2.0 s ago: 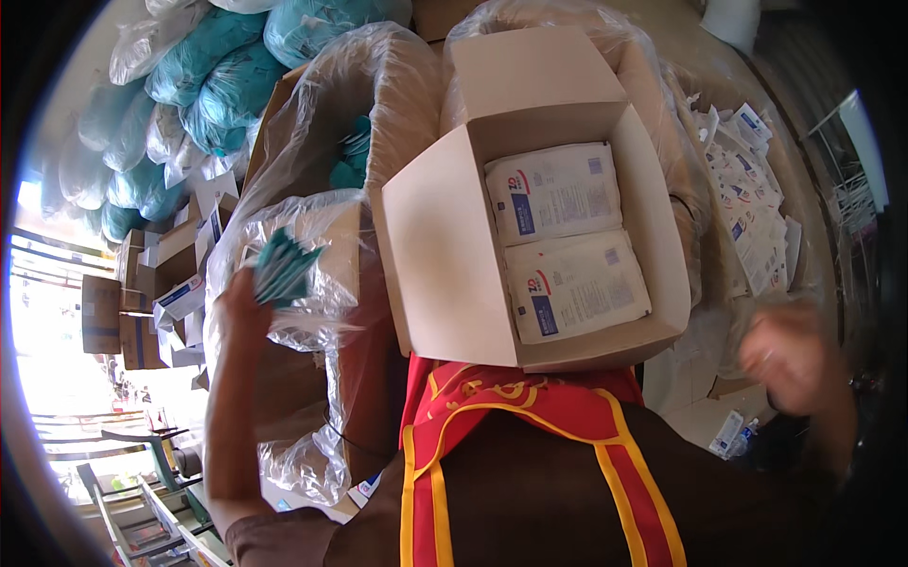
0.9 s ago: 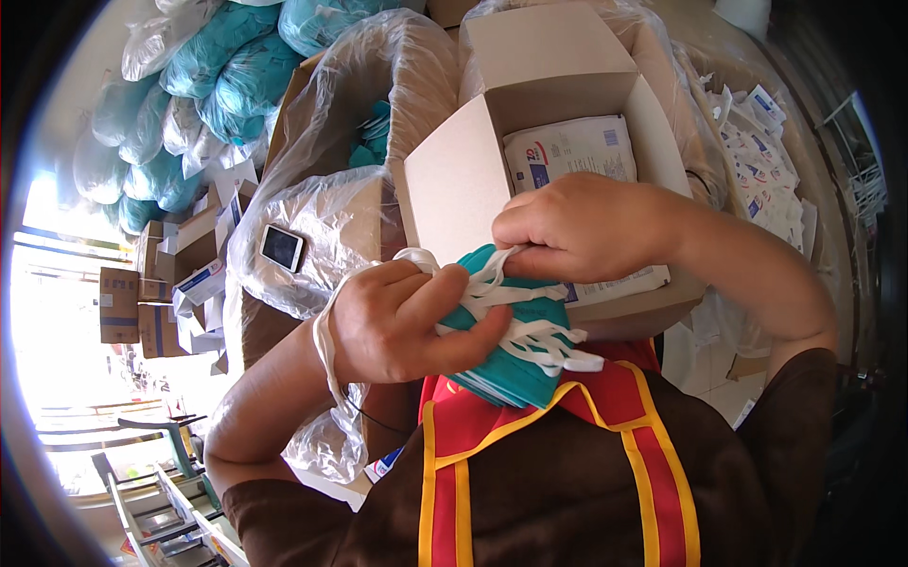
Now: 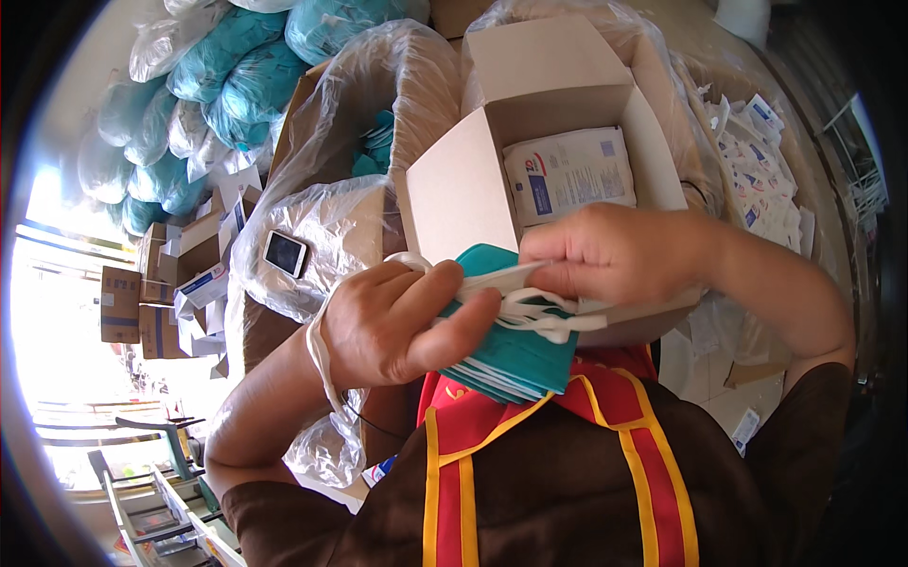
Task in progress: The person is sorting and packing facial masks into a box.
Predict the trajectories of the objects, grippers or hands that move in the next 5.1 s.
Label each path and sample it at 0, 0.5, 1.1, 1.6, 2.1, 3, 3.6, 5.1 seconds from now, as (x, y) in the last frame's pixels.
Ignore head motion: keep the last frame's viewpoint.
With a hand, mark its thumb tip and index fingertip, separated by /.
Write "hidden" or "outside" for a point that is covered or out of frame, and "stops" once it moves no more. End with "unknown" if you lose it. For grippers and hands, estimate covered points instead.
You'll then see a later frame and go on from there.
stack of teal face masks: (508, 326) (434, 315) (474, 295) (466, 298) (482, 298) (497, 320) (515, 316) (214, 127)
left hand: (459, 322)/(484, 292) (393, 317)/(382, 288) (440, 314)/(475, 296) (432, 313)/(462, 283) (449, 314)/(473, 307) (462, 328)/(488, 312) (469, 315)/(514, 291) (202, 169)/(252, 91)
right hand: (532, 293)/(555, 293) (675, 381)/(692, 368) (599, 193)/(599, 221) (551, 276)/(562, 263) (519, 283)/(519, 276) (530, 333)/(536, 314) (527, 309)/(528, 301) (528, 155)/(519, 199)

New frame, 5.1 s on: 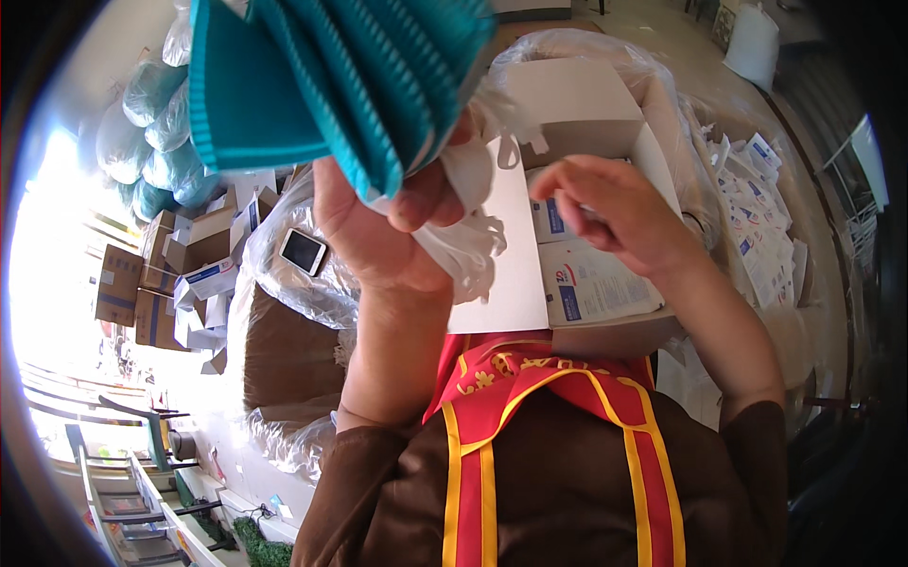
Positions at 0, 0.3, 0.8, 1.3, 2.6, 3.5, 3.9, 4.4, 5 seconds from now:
stack of teal face masks: (340, 85) (361, 58) (368, 77) (395, 79) (532, 282) (399, 231) (478, 286) (477, 269) (501, 289)
left hand: (308, 120)/(392, 65) (342, 112)/(415, 55) (332, 102)/(408, 81) (350, 91)/(431, 62) (469, 302)/(488, 219) (348, 241)/(346, 217) (432, 284)/(431, 259) (427, 265)/(431, 236) (442, 283)/(459, 255)
right hand: (561, 165)/(548, 203) (520, 201)/(510, 270) (532, 295)/(518, 325) (501, 294)/(496, 307) (608, 271)/(598, 305) (691, 308)/(699, 350) (577, 248)/(578, 255) (576, 300)/(576, 286) (559, 269)/(554, 247)

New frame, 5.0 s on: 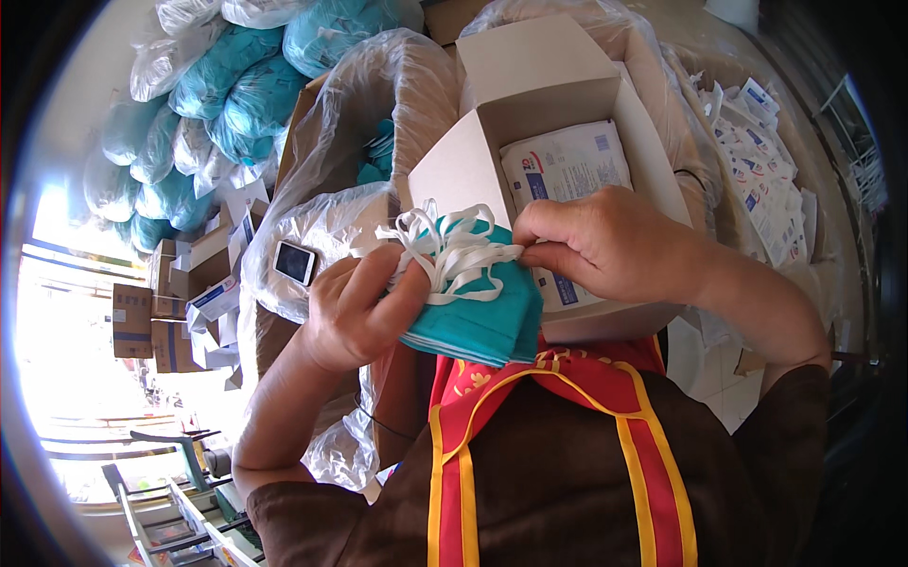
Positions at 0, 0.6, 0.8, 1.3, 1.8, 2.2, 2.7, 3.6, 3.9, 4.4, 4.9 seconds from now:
stack of teal face masks: (471, 293) (484, 294) (465, 269) (259, 160) (327, 107) (382, 80) (325, 82) (274, 84) (294, 72) (251, 94) (497, 362)
left hand: (411, 292)/(419, 264) (424, 291)/(428, 264) (397, 269)/(409, 232) (253, 189)/(237, 175) (255, 150)/(325, 91) (304, 92)/(376, 65) (257, 137)/(345, 60) (245, 112)/(306, 61) (258, 107)/(339, 48) (239, 121)/(286, 78) (461, 330)/(469, 267)
right hand: (533, 263)/(525, 239) (535, 261)/(539, 253) (560, 281)/(574, 283) (713, 241)/(711, 260) (559, 139)/(546, 191) (522, 218)/(532, 257) (503, 223)/(481, 225) (517, 262)/(506, 274) (487, 259)/(479, 264) (522, 275)/(522, 308) (566, 281)/(582, 301)

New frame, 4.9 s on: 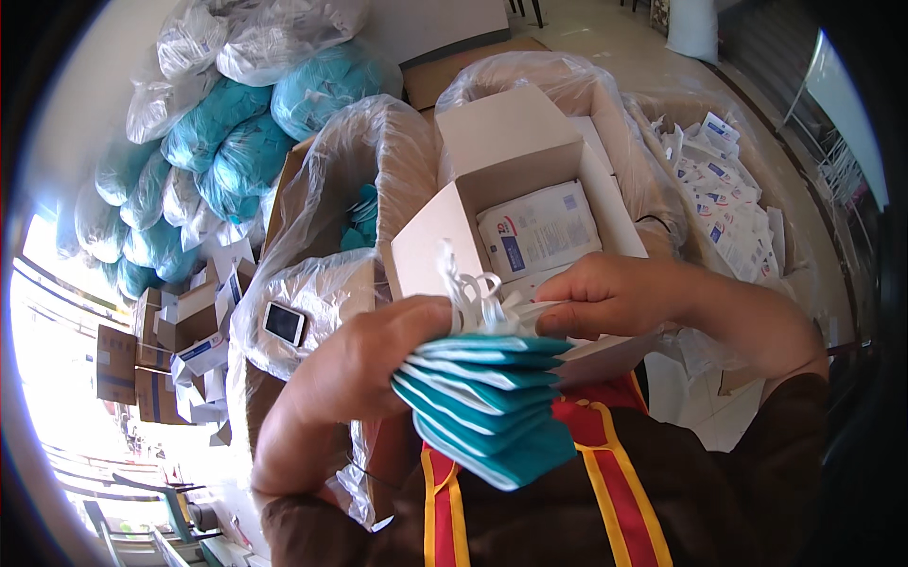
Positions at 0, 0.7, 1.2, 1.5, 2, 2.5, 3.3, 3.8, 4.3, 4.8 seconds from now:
stack of teal face masks: (485, 404) (419, 340) (390, 295) (255, 270) (350, 242) (446, 285) (582, 176) (514, 206) (476, 216) (476, 325)
left hand: (451, 379)/(457, 325) (390, 345)/(373, 322) (345, 313)/(336, 295) (242, 294)/(224, 270) (340, 260)/(323, 235) (399, 281)/(385, 265) (477, 284)/(469, 249) (478, 254)/(508, 214) (442, 234)/(453, 210) (500, 327)/(492, 288)
right hand: (540, 331)/(556, 347) (627, 375)/(643, 394) (659, 363)/(673, 390) (693, 352)/(703, 380) (694, 378)/(686, 382) (679, 325)/(674, 307) (609, 191)/(578, 141) (539, 200)/(504, 180) (533, 305)/(494, 261) (501, 383)/(507, 354)

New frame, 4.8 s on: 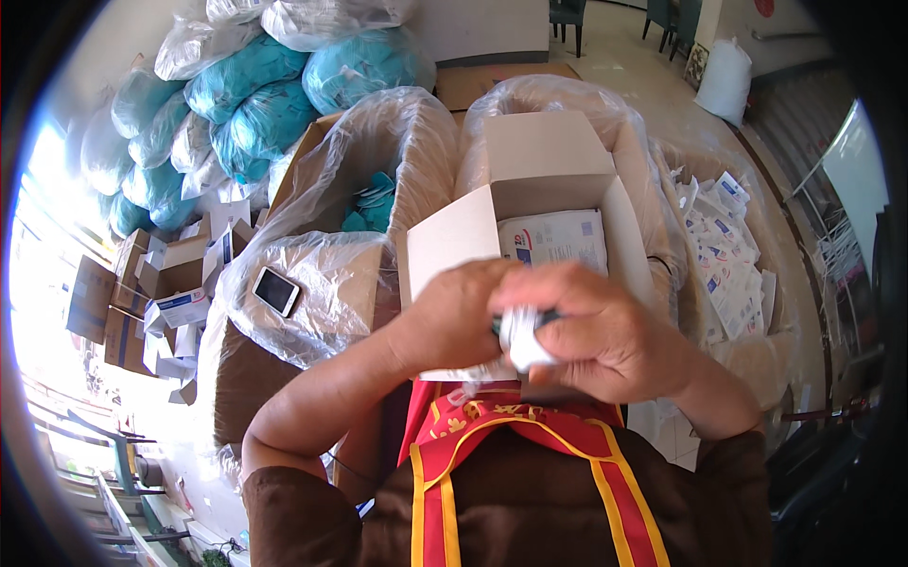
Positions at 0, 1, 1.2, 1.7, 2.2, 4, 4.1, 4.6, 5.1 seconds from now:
stack of teal face masks: (504, 323) (499, 410) (421, 365) (459, 232) (533, 340) (506, 409) (482, 407) (381, 282) (547, 252)
bundle of white elastic straps: hidden (634, 473) (717, 378) (533, 341) (524, 445) (573, 490) (623, 480) (645, 314) (608, 262)
left hand: (517, 330)/(519, 292) (451, 457)/(470, 439) (390, 415)/(400, 394) (448, 274)/(450, 268) (491, 395)/(511, 361) (470, 448)/(484, 429) (454, 452)/(459, 438) (383, 312)/(347, 304) (492, 353)/(497, 278)
right hand: (528, 380)/(539, 353) (638, 511)/(627, 497) (717, 389)/(710, 389) (506, 329)/(488, 316) (530, 482)/(552, 453) (589, 526)/(571, 502) (632, 521)/(605, 506) (637, 335)/(629, 315) (584, 251)/(551, 231)

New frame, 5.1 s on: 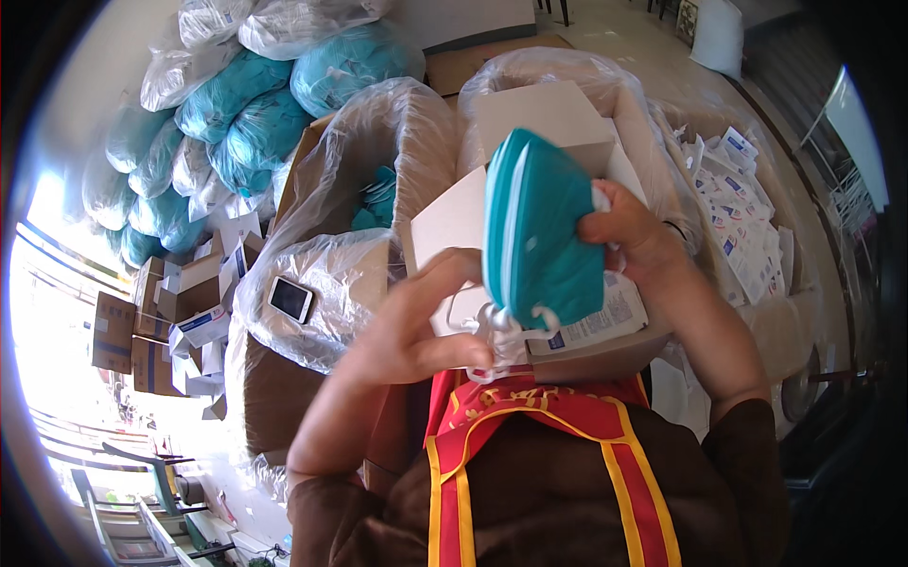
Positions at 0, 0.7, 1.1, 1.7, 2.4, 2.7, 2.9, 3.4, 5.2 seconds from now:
stack of teal face masks: (542, 231) (501, 203) (480, 344) (409, 294) (478, 284) (491, 399) (435, 396) (453, 209) (434, 253)
bundle of white elastic straps: (607, 234) (565, 301) (511, 373) (636, 301) (541, 310) (583, 459) (653, 414) (526, 245) (519, 237)
left hand: (491, 344)/(490, 266) (462, 228)/(471, 207) (488, 365)/(520, 309) (379, 319)/(379, 295) (478, 311)/(465, 270) (459, 426)/(468, 403) (397, 419)/(407, 400) (410, 242)/(414, 230) (402, 284)/(403, 273)
right hand: (579, 226)/(546, 207) (538, 313)/(521, 308) (517, 422)/(503, 389) (627, 302)/(622, 296) (532, 358)/(519, 340) (588, 494)/(584, 474) (650, 452)/(638, 438) (528, 258)/(498, 232) (507, 264)/(490, 224)

